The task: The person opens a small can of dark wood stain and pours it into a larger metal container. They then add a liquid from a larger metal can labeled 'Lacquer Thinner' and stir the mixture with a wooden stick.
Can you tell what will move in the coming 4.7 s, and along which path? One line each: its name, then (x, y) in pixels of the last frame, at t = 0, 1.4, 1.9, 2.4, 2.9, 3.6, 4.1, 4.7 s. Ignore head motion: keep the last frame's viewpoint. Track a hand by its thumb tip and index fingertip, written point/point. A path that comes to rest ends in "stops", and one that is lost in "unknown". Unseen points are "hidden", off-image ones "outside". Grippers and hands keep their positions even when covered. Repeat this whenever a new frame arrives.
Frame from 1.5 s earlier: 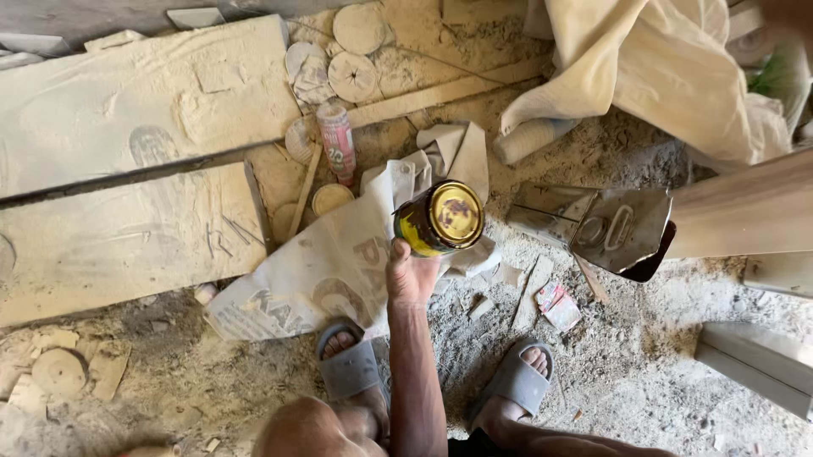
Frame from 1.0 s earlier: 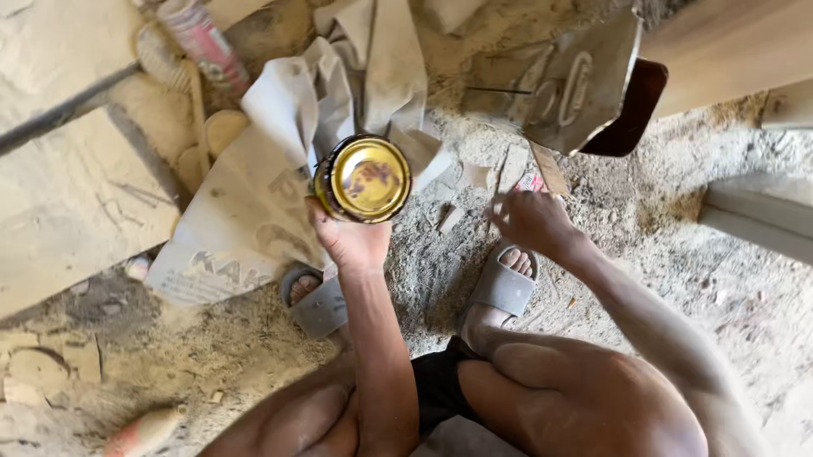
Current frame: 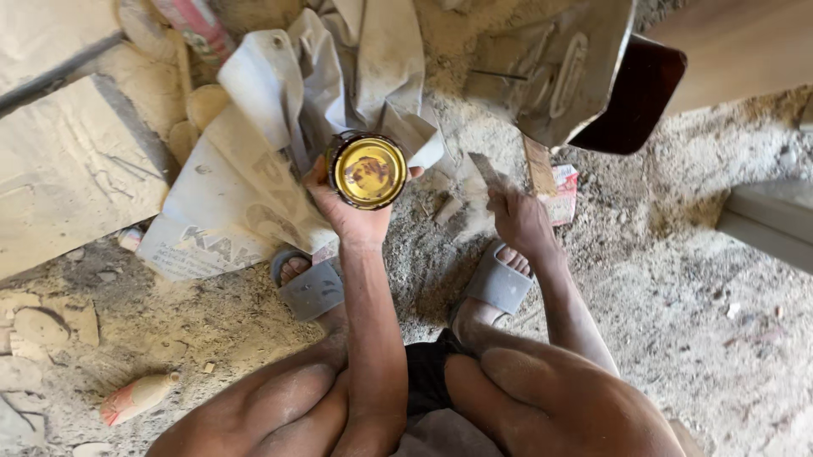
small yellow-labelled can of wood stain: (365, 169) (340, 169) (350, 175) (359, 173) (366, 175) (327, 183) (335, 184) (378, 177)
round gold can lid with stained underside: (370, 171) (354, 165) (365, 174) (365, 173) (372, 173) (328, 188) (333, 188) (395, 182)
flat rusty-red scraper strip: (490, 179) (453, 198) (469, 193) (448, 197) (458, 191) (469, 189) (459, 187) (459, 187)
left hand: (313, 159)/(353, 142) (287, 181)/(314, 152) (292, 182)/(323, 156) (303, 169)/(339, 149) (312, 167)/(352, 149) (274, 183)/(339, 152) (277, 185)/(350, 149) (326, 167)/(354, 157)
right hand: (496, 197)/(497, 210) (461, 196)/(404, 182) (442, 207)/(402, 178) (405, 238)/(411, 185) (408, 237)/(417, 179) (480, 249)/(475, 227) (607, 453)/(593, 453) (387, 237)/(386, 169)

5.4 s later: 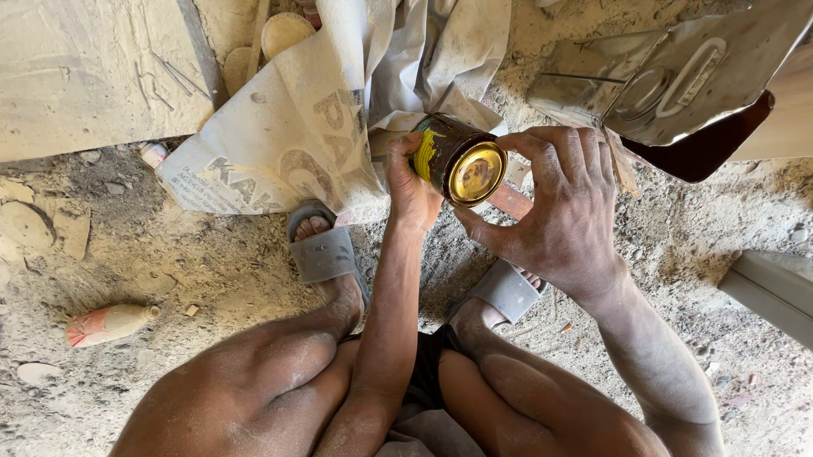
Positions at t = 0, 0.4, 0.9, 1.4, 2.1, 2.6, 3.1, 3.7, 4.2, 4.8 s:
small yellow-labelled can of wood stain: (456, 160) (455, 159) (446, 148) (440, 147) (423, 147) (380, 153) (377, 153) (383, 145) (408, 146) (403, 154)
round gold can lid with stained underside: (476, 174) (478, 175) (480, 165) (488, 159) (514, 179) (512, 44) (474, 22) (473, 43) stops
left hand: (409, 137)/(436, 137) (408, 137)/(435, 133) (400, 139)/(425, 124) (394, 150)/(412, 129) (372, 141)/(415, 114) (328, 154)/(388, 112) (325, 153)/(398, 112) (330, 140)/(388, 105) (366, 149)/(438, 113) (391, 146)/(432, 117)
right hand: (464, 208)/(507, 141) (464, 197)/(509, 140) (463, 183)/(513, 139) (461, 176)/(526, 133) (517, 216)/(497, 162) (528, 49)/(502, 52) (497, 10)/(472, 31) (497, 41)/(500, 47) (696, 227)/(783, 211) (658, 189)/outside

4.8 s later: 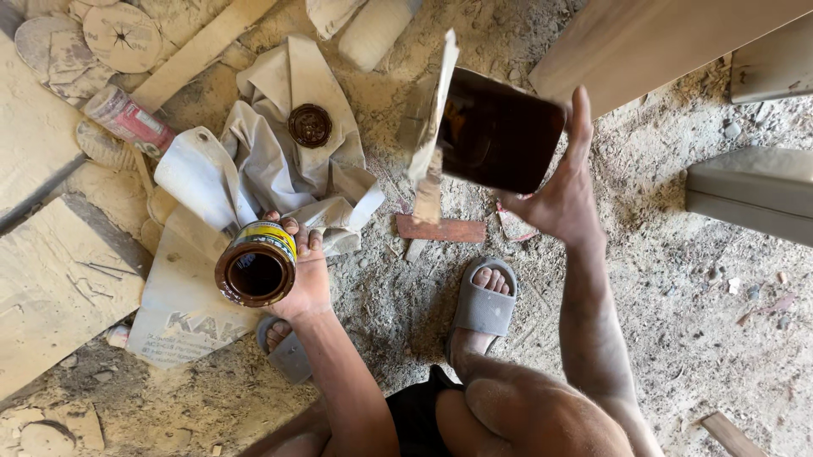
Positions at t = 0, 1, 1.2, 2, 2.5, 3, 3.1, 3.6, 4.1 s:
small yellow-labelled can of wood stain: (258, 264) (250, 267) (250, 266) (247, 260) (250, 255) (252, 249) stops
stained paintbrush with yellow handle: hidden hidden hidden (542, 203) (542, 210) (554, 218) stops
left hand: (237, 269)/(275, 217) (203, 296)/(257, 224) (204, 299)/(245, 227) (209, 284)/(263, 215) (220, 280)/(269, 213) (223, 273)/(271, 208) stops
right hand: (490, 177)/(584, 89) (431, 132)/(430, 119) (453, 153)/(470, 160) (601, 253)/(600, 232) (584, 239)/(581, 232) (581, 242)/(590, 236) (582, 242)/(591, 237) (588, 246)/(595, 241) (588, 245)/(597, 239)

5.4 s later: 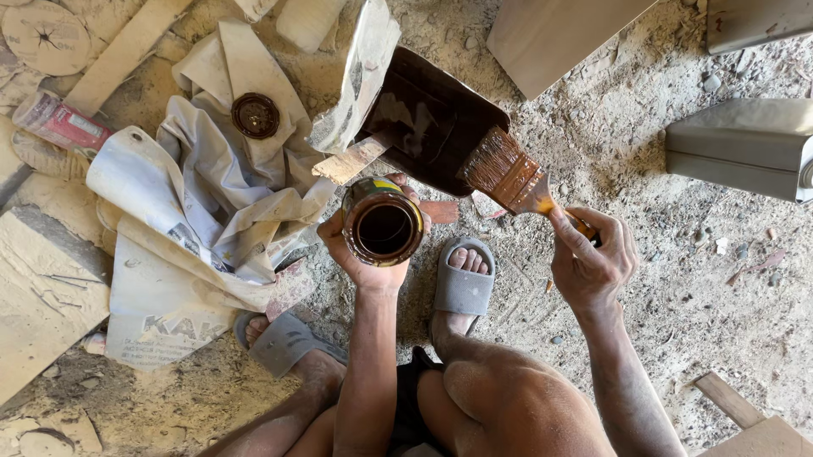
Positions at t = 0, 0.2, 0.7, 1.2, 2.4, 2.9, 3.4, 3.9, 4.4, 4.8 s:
small yellow-labelled can of wood stain: (382, 221) (375, 220) (369, 222) (363, 223) (352, 194) (343, 208) (326, 205) (341, 204) (302, 210) (289, 215)
stained paintbrush with yellow handle: (527, 190) (534, 204) (528, 190) (535, 194) (521, 173) (541, 196) (533, 188) (522, 183) (515, 187) (516, 217)
left hand: (331, 211)/(392, 179) (320, 208)/(384, 176) (316, 210)/(372, 179) (314, 213)/(368, 182) (303, 195)/(336, 175) (298, 203)/(330, 179) (280, 204)/(320, 175) (293, 197)/(328, 172) (255, 213)/(296, 178) (244, 231)/(291, 185)
right hand: (557, 219)/(553, 216) (562, 231)/(559, 227) (573, 218)/(560, 212) (556, 242)/(566, 215) (550, 228)/(546, 204) (543, 232)/(552, 210) (546, 231)/(557, 207) (540, 230)/(539, 211) (536, 227)/(531, 213) (540, 249)/(530, 245)

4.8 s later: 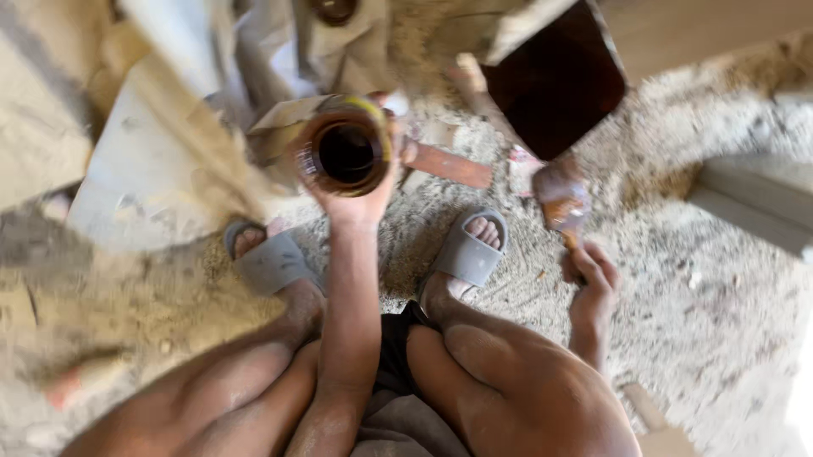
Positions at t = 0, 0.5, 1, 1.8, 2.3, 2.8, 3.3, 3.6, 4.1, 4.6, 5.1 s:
small yellow-labelled can of wood stain: (344, 146) (344, 143) (351, 147) (368, 161) (379, 161) (385, 153) (412, 136) (410, 139) (416, 141) (398, 161) (442, 159)
stained paintbrush with yellow handle: (565, 212) (716, 237) outside hidden hidden hidden hidden hidden hidden hidden hidden
long wooden stirring stick: (471, 72) (471, 72) (471, 72) (471, 72) (598, 103) (698, 152) (679, 155) (687, 153) (694, 139) (634, 76) (635, 82)
left hand: (289, 151)/(356, 112) (326, 145)/(382, 119) (332, 142)/(390, 119) (316, 147)/(397, 112) (325, 140)/(385, 115) (325, 137)/(373, 112) (358, 120)/(403, 99) (353, 125)/(396, 103) (359, 128)/(408, 105) (339, 146)/(407, 117) (399, 150)/(443, 137)
right hand: (582, 251)/(570, 245) (674, 267)/(672, 270) outside (436, 123)/(471, 53) (630, 110)/(632, 99) outside/(784, 202) outside/(792, 255) outside/(785, 249) outside/(800, 231) (703, 102)/(735, 67) (443, 204)/(490, 148)

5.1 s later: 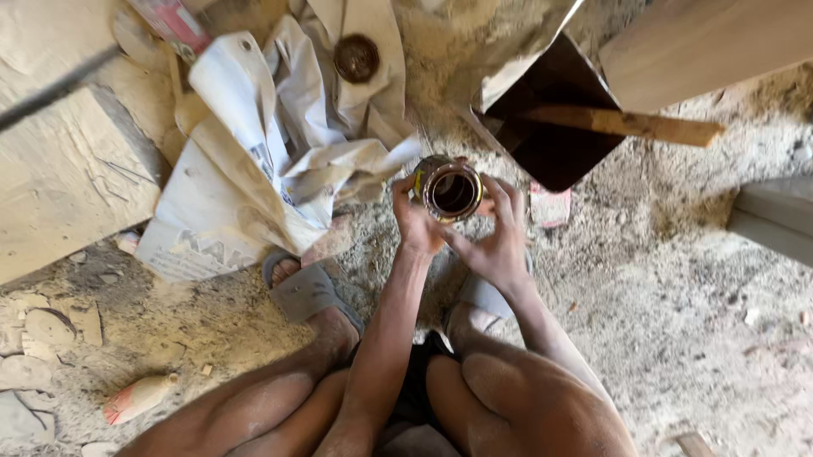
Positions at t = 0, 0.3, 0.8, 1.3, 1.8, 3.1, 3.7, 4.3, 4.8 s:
small yellow-labelled can of wood stain: (447, 188) (448, 187) (463, 180) (456, 184) (457, 196) (438, 204) (420, 191) (449, 196) (470, 195)
left hand: (406, 180)/(448, 167) (410, 179)/(442, 172) (416, 177)/(443, 180) (410, 192)/(406, 189) (409, 184)/(409, 190) (404, 162)/(439, 169) (378, 145)/(423, 150) (419, 166)/(441, 172) (420, 169)/(423, 183)
right hand: (445, 229)/(488, 177) (424, 208)/(470, 164) (439, 196)/(482, 163) (440, 197)/(476, 166) (437, 204)/(474, 174) (622, 205)/(634, 206) (642, 147)/(639, 153) (445, 225)/(488, 171) (454, 210)/(495, 180)

